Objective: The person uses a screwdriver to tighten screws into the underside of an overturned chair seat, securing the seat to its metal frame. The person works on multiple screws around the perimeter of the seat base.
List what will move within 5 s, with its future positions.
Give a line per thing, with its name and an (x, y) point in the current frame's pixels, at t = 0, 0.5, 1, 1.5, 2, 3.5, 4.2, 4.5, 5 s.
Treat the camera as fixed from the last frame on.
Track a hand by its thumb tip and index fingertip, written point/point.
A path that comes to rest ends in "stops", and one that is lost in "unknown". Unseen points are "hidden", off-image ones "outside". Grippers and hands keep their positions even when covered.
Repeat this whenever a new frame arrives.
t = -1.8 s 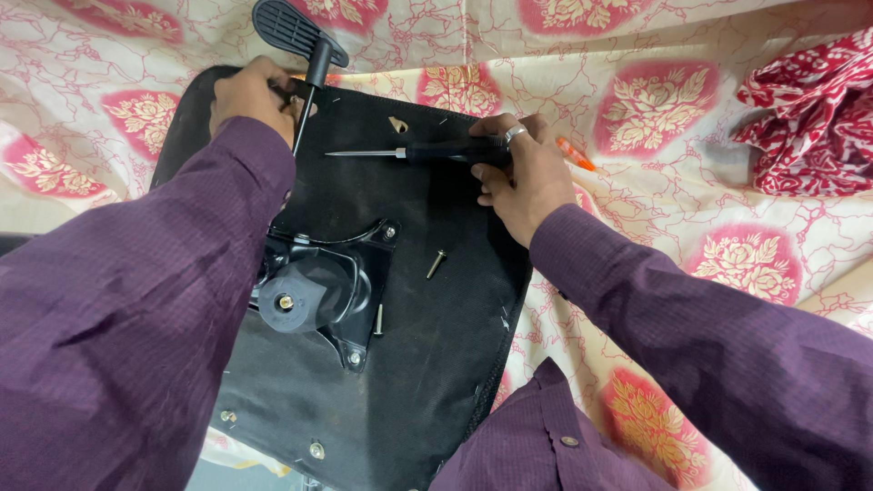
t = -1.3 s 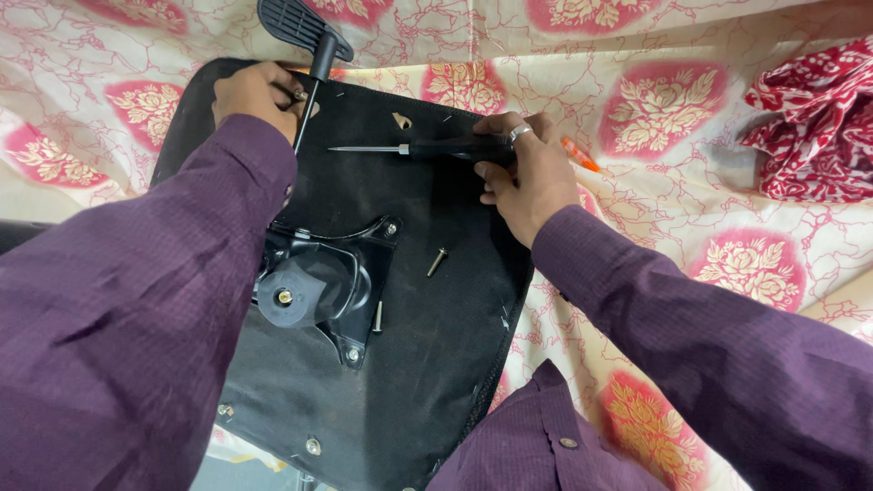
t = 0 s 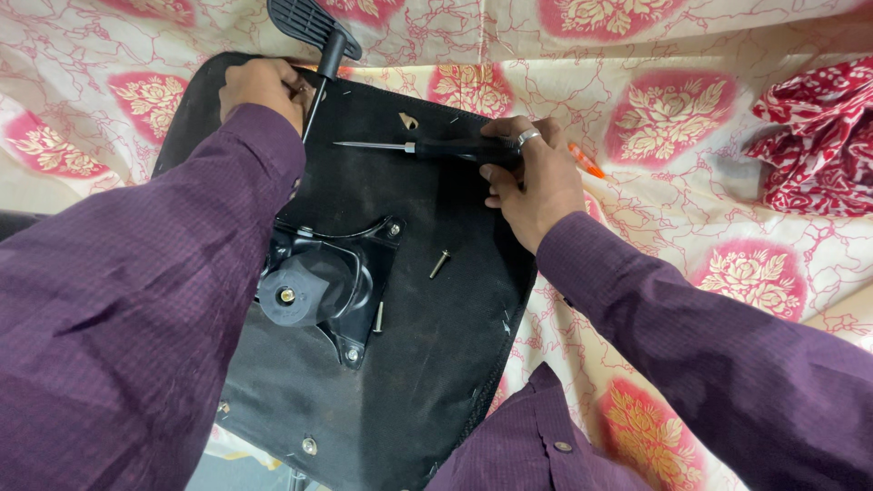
left hand: (301, 93)/(300, 86) (320, 95)/(294, 98) (307, 99)/(300, 87) (317, 97)/(314, 87) (310, 104)/(311, 86) (307, 105)/(309, 86) (315, 102)/(295, 102) (310, 102)/(305, 89) (316, 96)/(309, 92)

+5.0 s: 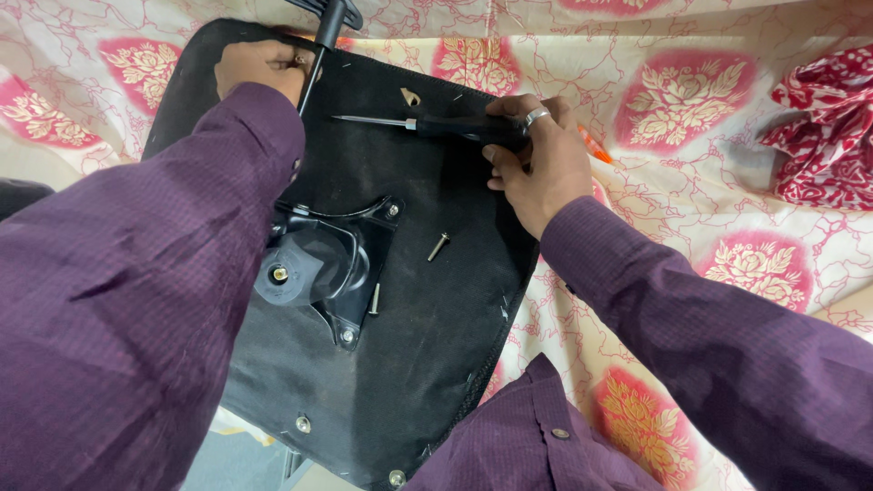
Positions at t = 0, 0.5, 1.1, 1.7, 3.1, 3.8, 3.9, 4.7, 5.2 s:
left hand: (312, 61)/(305, 56) (314, 67)/(295, 58) (313, 65)/(310, 57) (322, 66)/(299, 65) (314, 72)/(302, 68) (310, 69)/(311, 58) (308, 65)/(308, 55) (304, 65)/(305, 61) (299, 51)/(287, 66)

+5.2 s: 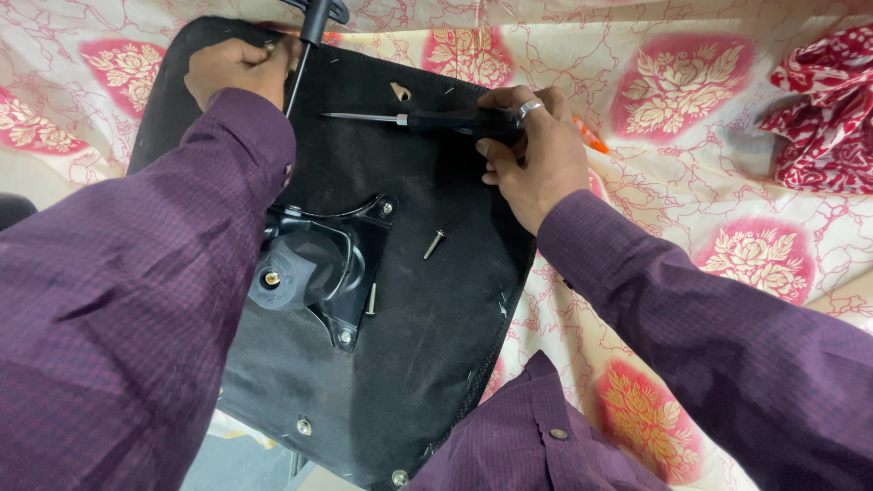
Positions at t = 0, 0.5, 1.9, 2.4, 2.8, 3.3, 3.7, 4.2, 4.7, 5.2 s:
black-handled screwdriver: (424, 121) (427, 118) (472, 157) (537, 188) (556, 219) (541, 279) (466, 436) outside outside outside
silver screw: (269, 48) (284, 50) (400, 210) (404, 253) (429, 262) (409, 296) stops
left hand: (285, 43)/(273, 59) (288, 62)/(266, 72) (393, 224)/(389, 216) (403, 267)/(400, 255) (429, 279)/(418, 269) (379, 366)/(370, 354) (342, 467)/(345, 443) (347, 480)/(357, 455) outside/(385, 481) outside/(374, 474)
right hand: (484, 148)/(486, 105) (489, 147)/(490, 100) (535, 173)/(538, 147) (620, 216)/(621, 186) (640, 242)/(642, 208) (646, 299)/(653, 257) (549, 446)/(542, 400) outside outside outside

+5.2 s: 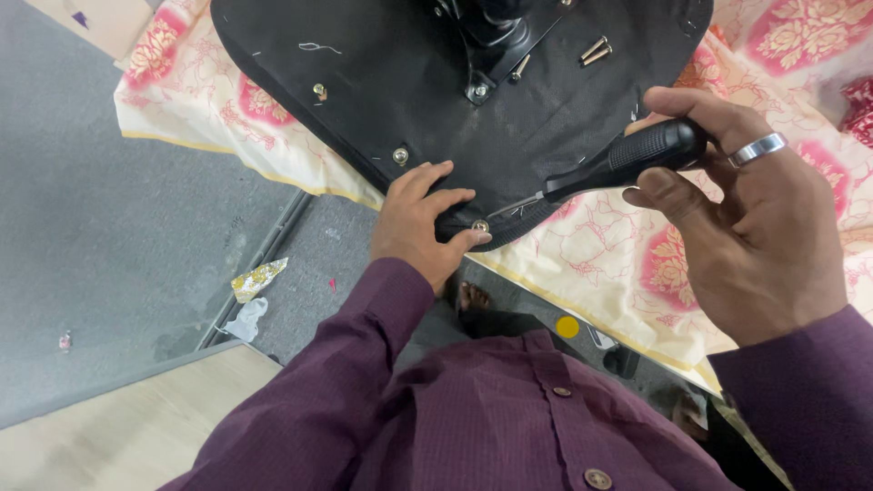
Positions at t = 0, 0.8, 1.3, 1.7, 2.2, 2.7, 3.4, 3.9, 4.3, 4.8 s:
black-handled screwdriver: (595, 172) (598, 170) (599, 172) (606, 173) (614, 172) (613, 171) (531, 158) (490, 160) (492, 154) (508, 159)
left hand: (484, 238)/(469, 195) (490, 244)/(477, 228) stops
right hand: (649, 179)/(656, 106) (637, 138)/(675, 110) (646, 130)/(682, 109) (658, 131)/(696, 118) (700, 107)/(705, 122) (694, 105)/(705, 116) (505, 135)/(585, 91) (475, 170)/(495, 101) (479, 150)/(471, 79) (526, 139)/(517, 61)

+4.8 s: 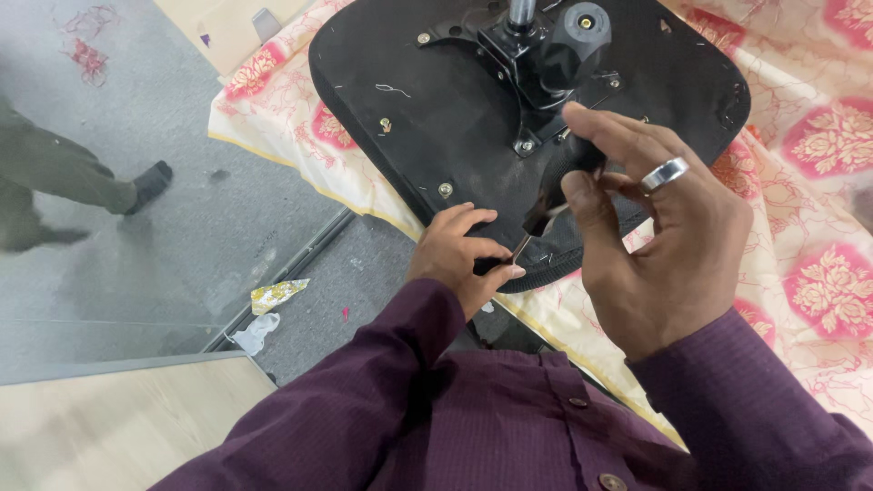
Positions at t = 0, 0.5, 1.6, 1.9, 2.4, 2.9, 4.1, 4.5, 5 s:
black-handled screwdriver: (552, 194) (558, 192) (550, 199) (551, 195) (559, 205) (571, 206) (563, 200) (565, 200) (562, 217)
right hand: (570, 179)/(572, 115) (566, 176)/(598, 108) (536, 179)/(546, 149) (551, 180)/(559, 126) (553, 186)/(561, 115) (575, 192)/(595, 130) (570, 198)/(577, 136) (574, 183)/(576, 127) (542, 202)/(556, 154)

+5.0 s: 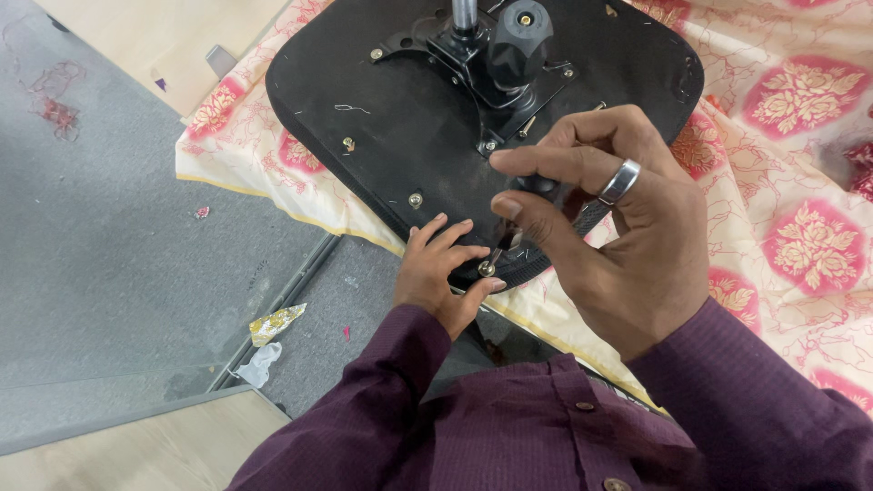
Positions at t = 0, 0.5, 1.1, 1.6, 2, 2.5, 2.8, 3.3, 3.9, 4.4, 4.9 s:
black-handled screwdriver: (517, 222) (516, 221) (515, 216) (517, 219) (526, 202) (529, 196) (534, 196) (526, 186) (519, 192) (524, 186) (519, 184)
right hand: (497, 210)/(503, 163) (501, 214)/(503, 162) (499, 204)/(505, 145) (495, 210)/(506, 159) (515, 196)/(515, 131) (535, 199)/(518, 126) (511, 200)/(513, 131) (512, 198)/(510, 117) (517, 195)/(515, 118) (528, 184)/(520, 111) (528, 184)/(518, 106)

